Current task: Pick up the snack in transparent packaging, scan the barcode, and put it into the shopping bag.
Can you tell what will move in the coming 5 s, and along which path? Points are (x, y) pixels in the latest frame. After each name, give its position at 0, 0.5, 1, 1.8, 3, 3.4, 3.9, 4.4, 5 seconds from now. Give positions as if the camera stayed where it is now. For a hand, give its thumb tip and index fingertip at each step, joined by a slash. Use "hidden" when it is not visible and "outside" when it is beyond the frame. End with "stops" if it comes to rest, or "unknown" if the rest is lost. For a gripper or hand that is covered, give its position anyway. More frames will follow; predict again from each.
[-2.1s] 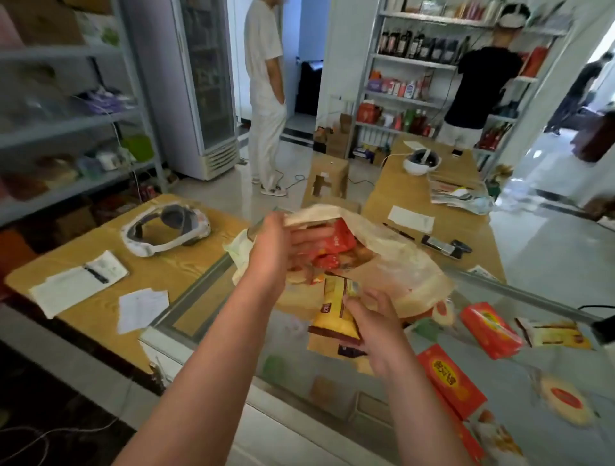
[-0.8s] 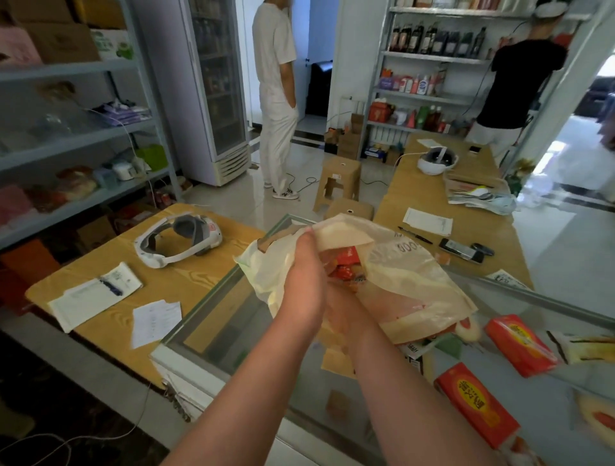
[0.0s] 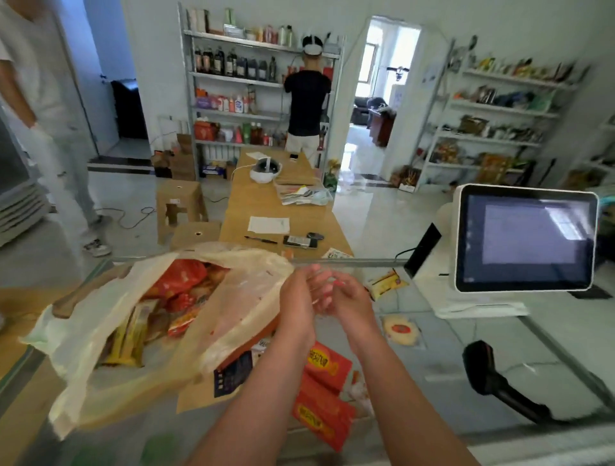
round cracker in transparent packet: (401, 330) (407, 324) (407, 311) (407, 349) (445, 318) (429, 323) (431, 341) (426, 339) (424, 342)
black handheld barcode scanner: (492, 379) (492, 379) (492, 379) (492, 379) (492, 379) (492, 379) (487, 378) (502, 366) (502, 366)
left hand: (309, 271)/(322, 266) (376, 303)/(381, 307) (391, 304)/(385, 310) (377, 325)/(382, 326) (432, 310)/(427, 307) (420, 316)/(415, 314) (430, 342)/(423, 336) (421, 341)/(411, 333) (417, 342)/(409, 335)
right hand: (328, 283)/(322, 274) (371, 334)/(395, 310) (404, 307)/(404, 304) (431, 322)/(425, 327) (451, 345)/(447, 346) (464, 349)/(459, 348) (500, 398)/(492, 370) (503, 380)/(516, 386) (501, 379)/(517, 383)

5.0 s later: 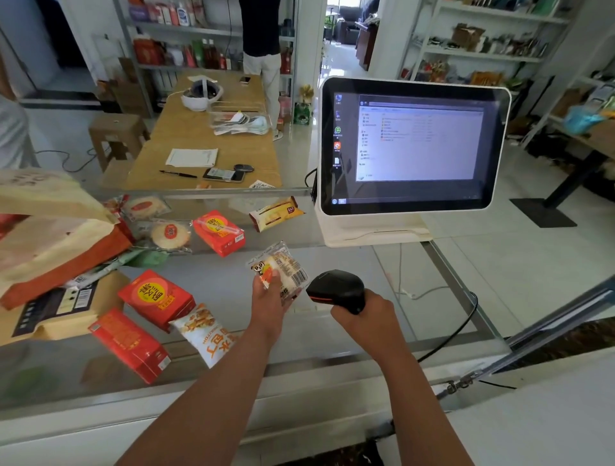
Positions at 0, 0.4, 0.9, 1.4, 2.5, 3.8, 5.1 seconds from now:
round cracker in transparent packet: (279, 271) (280, 270) (280, 270) (281, 271) (282, 270) (282, 271) (152, 249)
left hand: (276, 271)/(275, 265) (277, 269)/(274, 264) (279, 270)/(277, 264) (279, 269)/(276, 264) (280, 269)/(277, 263) (280, 271)/(278, 263) (113, 291)/(130, 254)
right hand: (335, 305)/(345, 309) (336, 306)/(344, 309) (339, 306)/(349, 310) (340, 305)/(349, 308) (343, 302)/(351, 303) (342, 302)/(351, 297) (109, 261)/(117, 246)

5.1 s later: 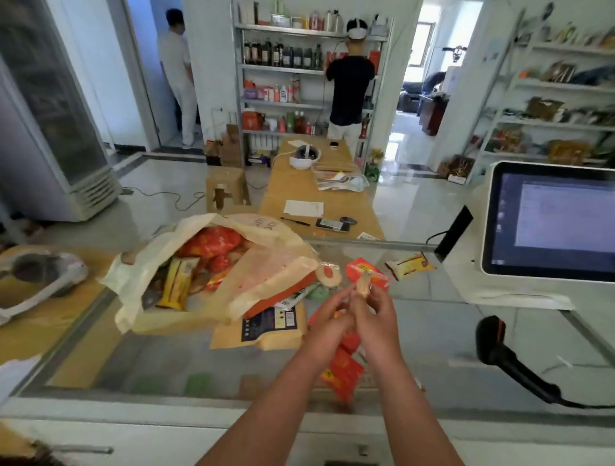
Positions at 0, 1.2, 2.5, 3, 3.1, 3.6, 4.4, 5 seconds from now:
pale yellow plastic shopping bag: (213, 272) (211, 270) hidden (195, 263) (206, 265) stops
round cracker in transparent packet: (362, 286) (253, 241) hidden hidden hidden hidden hidden hidden
round cracker in transparent packet: (329, 275) (329, 275) (329, 275) (329, 275) (329, 275) (329, 275) (331, 272) (338, 267)
left hand: (360, 316)/(364, 289) (178, 196)/(201, 204) unknown
right hand: (353, 292)/(356, 281) (264, 228)/(265, 224) unknown

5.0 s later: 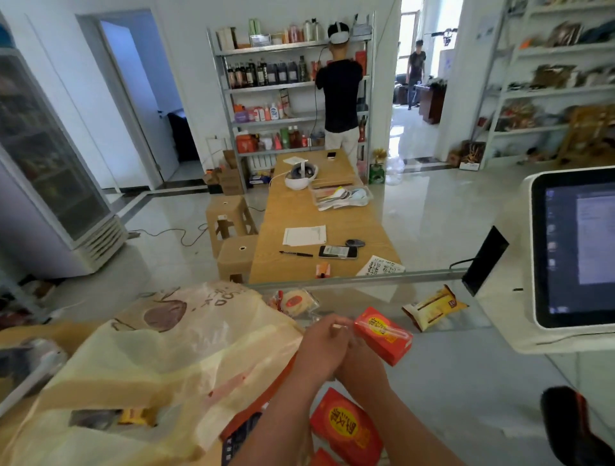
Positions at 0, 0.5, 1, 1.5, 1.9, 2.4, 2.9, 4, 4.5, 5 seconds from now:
round cracker in transparent packet: (341, 328) (353, 324) (408, 352) (482, 344) (517, 406) (494, 335) (478, 356) (471, 375) stops
black handheld barcode scanner: (575, 429) (575, 429) (575, 429) (575, 429) (575, 429) (575, 429) (575, 429) (613, 431) outside outside
left hand: (345, 329)/(358, 325) (352, 324)/(365, 321) (407, 318)/(383, 298) (481, 325)/(489, 335) (553, 411)/(557, 399) (468, 323)/(485, 322) (497, 353)/(489, 345) (503, 379)/(477, 363) (498, 381)/(475, 367) (498, 378)/(475, 365)
right hand: (337, 396)/(336, 374) (356, 362)/(352, 345) (434, 330)/(430, 335) (526, 331)/(526, 329) (549, 358)/(543, 338) (567, 363)/(564, 367) (542, 396)/(543, 398) outside outside outside

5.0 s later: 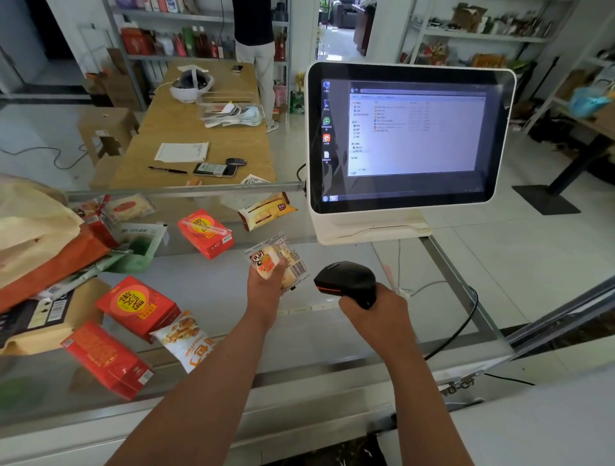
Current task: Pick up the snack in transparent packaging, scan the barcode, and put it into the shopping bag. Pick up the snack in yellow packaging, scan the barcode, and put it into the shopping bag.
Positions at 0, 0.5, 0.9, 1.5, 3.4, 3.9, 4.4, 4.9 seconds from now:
pale yellow plastic shopping bag: (37, 229) (37, 229) (37, 229) (37, 229) outside outside outside outside
round cracker in transparent packet: (277, 262) (279, 264) (279, 274) (117, 242) hidden hidden hidden hidden
black handheld barcode scanner: (348, 284) (337, 295) (326, 296) (331, 293) stops
left hand: (283, 258)/(273, 250) (283, 261)/(276, 254) (284, 269)/(280, 262) (68, 228)/(112, 263) outside outside (89, 176)/(92, 167) (199, 199)/(200, 194)
right hand: (344, 297)/(356, 303) (334, 311)/(340, 300) (302, 313)/(332, 271) (110, 263)/(116, 237) outside outside (153, 247)/(155, 245) (235, 227)/(246, 211)

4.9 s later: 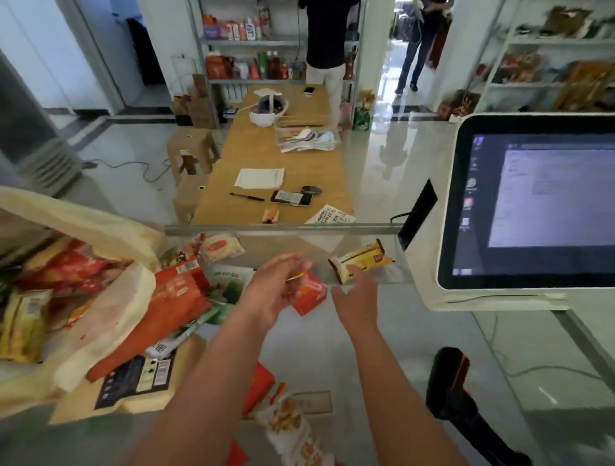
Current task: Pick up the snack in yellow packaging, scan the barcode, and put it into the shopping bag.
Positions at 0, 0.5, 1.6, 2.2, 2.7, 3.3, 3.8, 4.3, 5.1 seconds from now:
yellow wrapped snack bar: (361, 260) (364, 253) (309, 366) (378, 384) (392, 392) (385, 386) (382, 390) (377, 386) (374, 385)
black handheld barcode scanner: (461, 404) (461, 404) (461, 404) (461, 404) (461, 404) (449, 392) (449, 379) (463, 406) (473, 401)
left hand: (308, 263)/(307, 254) (271, 264)/(282, 259) (331, 327)/(348, 329) (413, 350)/(422, 351) (443, 354)/(431, 375) (420, 350)/(401, 369) (402, 349)/(392, 378) (397, 349)/(387, 373) (398, 349)/(392, 370)
right hand: (334, 286)/(345, 266) (337, 270)/(346, 259) (325, 347)/(308, 302) (429, 347)/(427, 360) (445, 353)/(440, 370) (456, 368)/(467, 358) (461, 421)/(468, 396) (485, 457)/(493, 445) (496, 459)/(512, 451)

